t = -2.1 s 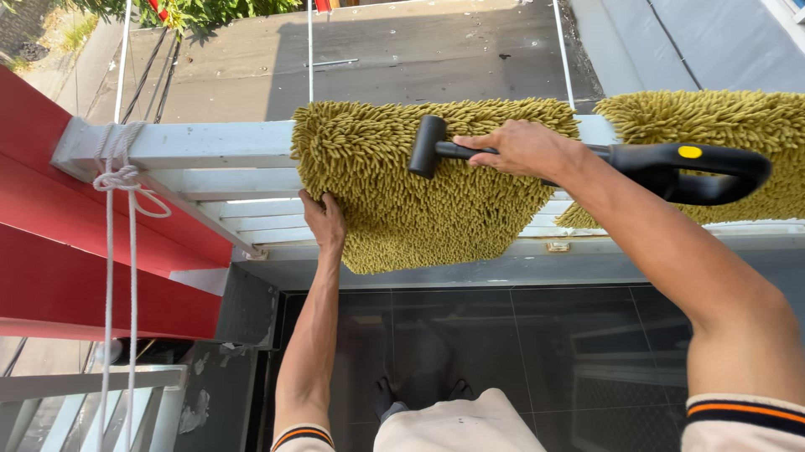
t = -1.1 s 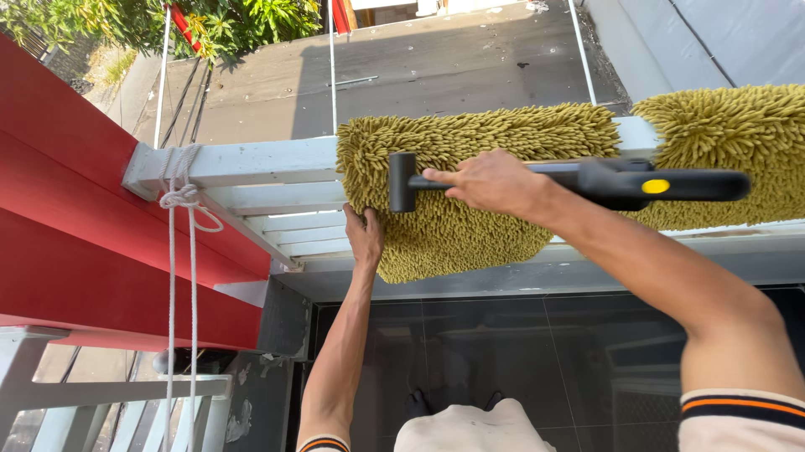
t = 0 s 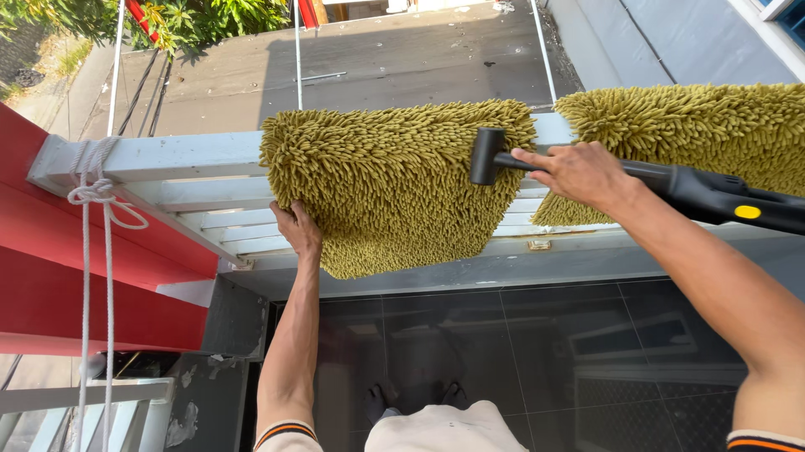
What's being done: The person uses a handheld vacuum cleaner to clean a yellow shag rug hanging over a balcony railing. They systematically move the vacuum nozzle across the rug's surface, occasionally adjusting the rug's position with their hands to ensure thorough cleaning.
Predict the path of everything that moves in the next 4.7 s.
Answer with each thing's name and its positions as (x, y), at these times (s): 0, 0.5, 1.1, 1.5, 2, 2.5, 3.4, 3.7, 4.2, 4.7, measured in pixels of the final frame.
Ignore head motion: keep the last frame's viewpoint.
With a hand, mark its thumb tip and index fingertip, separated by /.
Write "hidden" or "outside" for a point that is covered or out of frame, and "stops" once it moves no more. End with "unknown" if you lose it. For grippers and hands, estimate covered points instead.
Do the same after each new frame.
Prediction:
black handheld vacuum cleaner: (660, 182) (631, 193) (425, 186) (500, 190) (656, 206) (635, 240) (565, 188) (547, 184) (558, 168) (452, 123)
yellow shag rug: (398, 183) (397, 182) (415, 177) (408, 181) (394, 180) (397, 180) (411, 176) (414, 177) (422, 172) (414, 175)
left hand: (293, 200)/(288, 199) (295, 202)/(292, 196) (311, 228)/(309, 197) (305, 219)/(301, 191) (296, 219)/(294, 192) (290, 209)/(297, 199) (292, 163)/(300, 160) (302, 141)/(294, 135) (308, 155)/(293, 135) (315, 192)/(308, 180)
right hand: (530, 180)/(514, 153) (506, 182)/(487, 149) (350, 195)/(306, 180) (417, 195)/(379, 176) (546, 193)/(520, 166) (584, 180)/(595, 164) (537, 119)/(552, 104) (504, 109)/(529, 85) (455, 150)/(453, 127) (349, 151)/(330, 124)

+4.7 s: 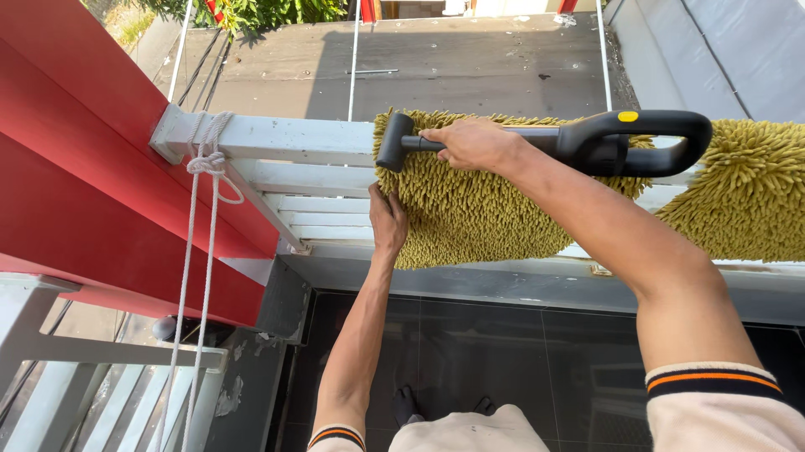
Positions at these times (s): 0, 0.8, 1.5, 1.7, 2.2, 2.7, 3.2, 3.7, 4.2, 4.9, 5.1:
black handheld vacuum cleaner: (553, 143) (783, 185) (578, 192) (541, 202) (720, 263) (686, 277) (562, 224) (701, 241) (651, 247) (626, 232) (704, 244)
yellow shag rug: (493, 188) (487, 190) (479, 184) (482, 180) (479, 184) (488, 197) (490, 205) (485, 201) (480, 208) (485, 219) (474, 203)
left hand: (391, 194)/(384, 181) (380, 194)/(375, 183) (377, 184)/(363, 168) (381, 182)/(372, 167) (393, 183)/(381, 169) (421, 234)/(412, 219) (422, 265)/(421, 247) (420, 265)/(420, 249) (409, 274)/(416, 259) (407, 282)/(414, 276) (401, 281)/(409, 272)
right hand: (439, 159)/(422, 129) (623, 175)/(612, 146) (463, 174)/(450, 133) (449, 181)/(438, 142) (598, 210)/(589, 177) (561, 232)/(557, 194) (458, 211)/(442, 179) (567, 221)/(553, 193) (526, 210)/(520, 171) (516, 222)/(501, 194) (582, 227)/(566, 196)

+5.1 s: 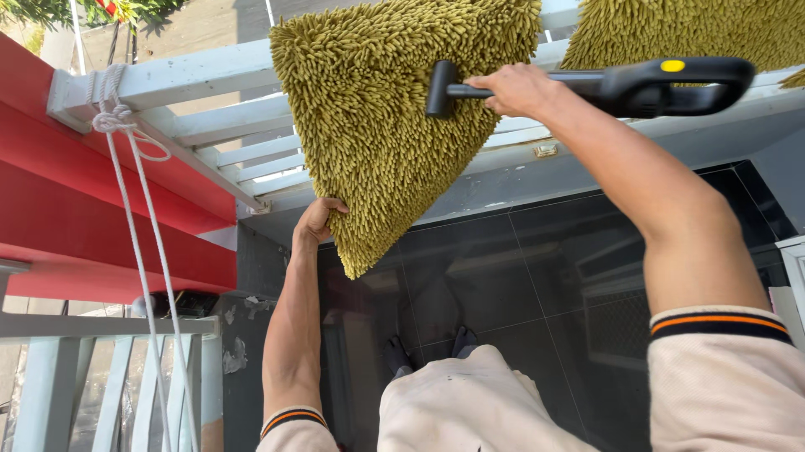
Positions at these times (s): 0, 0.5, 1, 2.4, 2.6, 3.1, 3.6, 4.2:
black handheld vacuum cleaner: (591, 88) (651, 81) (450, 98) (543, 100) (448, 117) (498, 109) (637, 118) (483, 147)
yellow shag rug: (392, 116) (382, 109) (391, 99) (390, 90) (407, 87) (392, 91) (388, 109) (404, 112)
left hand: (344, 207)/(352, 199) (330, 187)/(327, 177) (314, 141)/(290, 124) (313, 139)/(299, 115) (337, 160)/(326, 143) (336, 164)/(335, 159) (339, 185)/(339, 179) (356, 214)/(361, 203)
right hand: (488, 106)/(467, 82) (536, 76)/(522, 39) (359, 108)/(336, 80) (461, 104)/(428, 82) (383, 131)/(342, 109) (427, 118)/(393, 101) (552, 113)/(533, 87) (401, 156)/(374, 130)

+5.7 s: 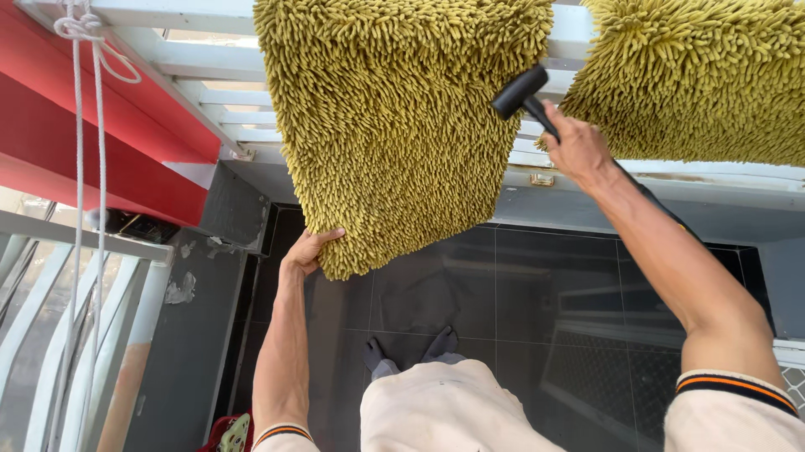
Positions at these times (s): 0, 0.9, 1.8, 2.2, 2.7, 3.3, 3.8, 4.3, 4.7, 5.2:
black handheld vacuum cleaner: (610, 173) (479, 157) (601, 181) (447, 189) (572, 189) (559, 211) (429, 202) (551, 212) (625, 228) (472, 220)
yellow shag rug: (396, 119) (419, 130) (413, 127) (424, 126) (404, 121) (399, 123) (419, 129) (408, 124) (403, 128) (418, 127)
left hand: (343, 230)/(340, 221) (323, 228)/(326, 217) (316, 221)/(304, 209) (319, 227)/(313, 200) (308, 232)/(320, 205) (306, 231)/(305, 199) (304, 234)/(304, 201) (305, 234)/(301, 202) (303, 235)/(294, 202) (307, 226)/(283, 198)
right hand: (546, 139)/(546, 104) (396, 162)/(377, 134) (508, 156)/(495, 121) (370, 178)/(352, 146) (496, 169)/(483, 140) (478, 191)/(468, 157) (351, 196)/(332, 165) (482, 201)/(466, 174) (549, 204)/(539, 176) (386, 219)/(364, 188)

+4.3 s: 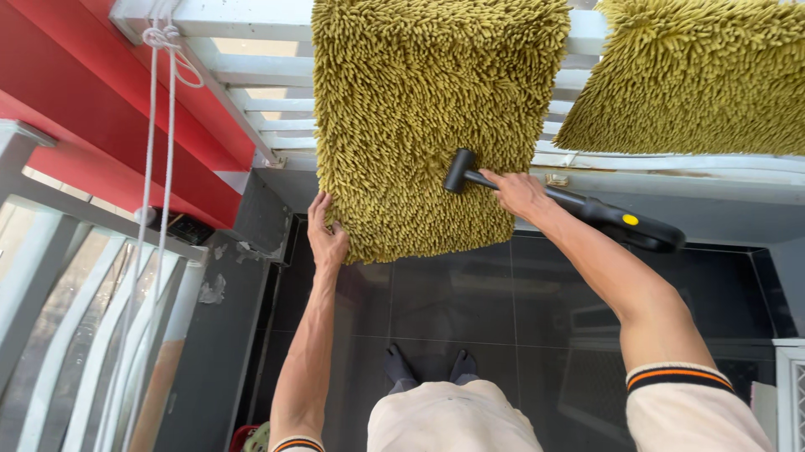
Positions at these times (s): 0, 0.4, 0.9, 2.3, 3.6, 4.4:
black handheld vacuum cleaner: (566, 202) (639, 214) (493, 206) (568, 218) (616, 264) (470, 237)
yellow shag rug: (430, 121) (425, 124) (438, 123) (417, 130) (426, 147) (443, 146)
left hand: (333, 226)/(330, 195) (331, 227)/(324, 195) (335, 219)/(313, 192) (331, 231)/(325, 199) (329, 231)/(326, 205) (334, 229)/(329, 211)
right hand: (499, 195)/(482, 169) (564, 196)/(553, 168) (412, 207)/(392, 178) (492, 211)/(477, 181) (551, 236)/(546, 212) (402, 250)/(380, 225)

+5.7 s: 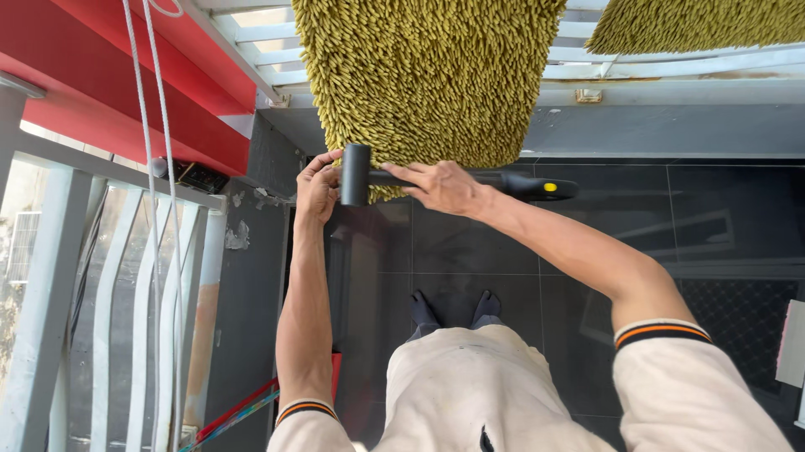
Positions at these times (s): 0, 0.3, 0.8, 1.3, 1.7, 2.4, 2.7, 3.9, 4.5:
black handheld vacuum cleaner: (475, 182) (484, 182) (575, 193) (642, 203) (600, 182) (490, 167) (494, 176) (622, 266) (731, 148)
yellow shag rug: (425, 73) (434, 77) (425, 82) (418, 85) (419, 84) (420, 73) (424, 78) (416, 62) (419, 15)
left hand: (339, 166)/(338, 153) (329, 167)/(328, 151) (307, 162)/(307, 146) (283, 160)/(284, 143) (281, 159)/(281, 141) (292, 150)/(297, 131) (297, 149)/(305, 129) (322, 150)/(318, 136) (350, 131)/(335, 117)
right hand: (406, 192)/(384, 163) (413, 195)/(389, 166) (507, 187)/(493, 159) (574, 183)/(571, 153) (566, 163)/(574, 132) (401, 172)/(380, 130) (407, 181)/(385, 145) (593, 197)/(605, 168) (646, 106)/(649, 65)

